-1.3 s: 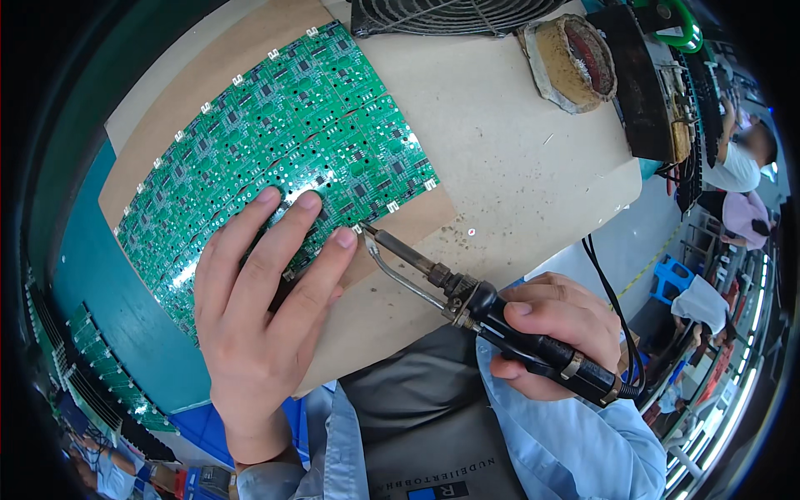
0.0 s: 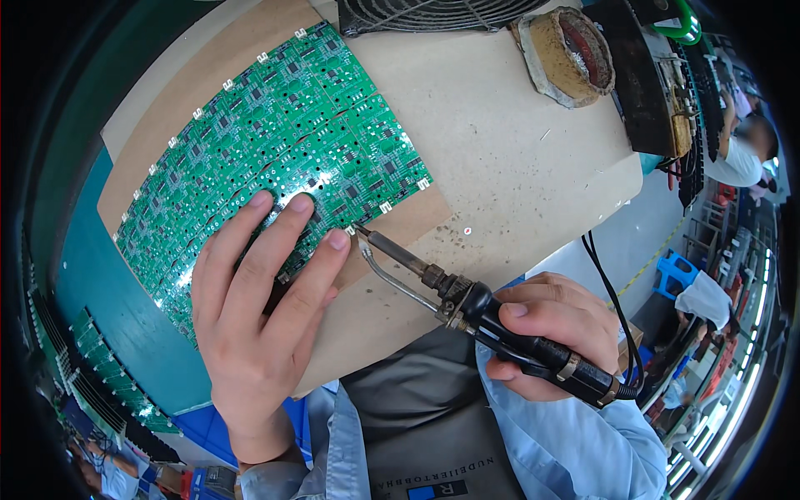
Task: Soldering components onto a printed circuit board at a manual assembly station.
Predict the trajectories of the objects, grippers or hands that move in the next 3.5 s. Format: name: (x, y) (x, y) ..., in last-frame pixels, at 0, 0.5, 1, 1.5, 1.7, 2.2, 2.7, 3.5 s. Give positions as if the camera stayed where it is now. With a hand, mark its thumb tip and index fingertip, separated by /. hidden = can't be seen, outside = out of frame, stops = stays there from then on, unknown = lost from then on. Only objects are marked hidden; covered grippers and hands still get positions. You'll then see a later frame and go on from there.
black soldering iron with solder feed tube: (481, 310) (482, 315) (586, 290) (628, 204) (635, 211) (520, 287) (563, 260) (494, 313)
right hand: (476, 372)/(508, 304) (480, 376)/(509, 310) (557, 368)/(599, 311) (620, 241)/(642, 191) (606, 265)/(643, 216) (538, 376)/(553, 274) (602, 331)/(595, 238) (492, 366)/(533, 325)

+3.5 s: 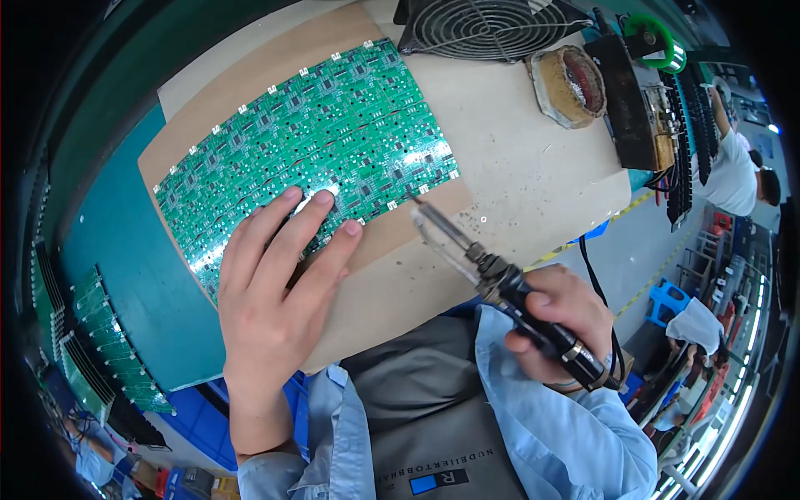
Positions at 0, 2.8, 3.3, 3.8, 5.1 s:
black soldering iron with solder feed tube: (505, 284) (461, 295) (463, 293) (463, 295) (470, 306)
right hand: (502, 335)/(539, 291) (453, 349)/(484, 299) (456, 350)/(487, 294) (458, 348)/(488, 295) (467, 359)/(489, 305)

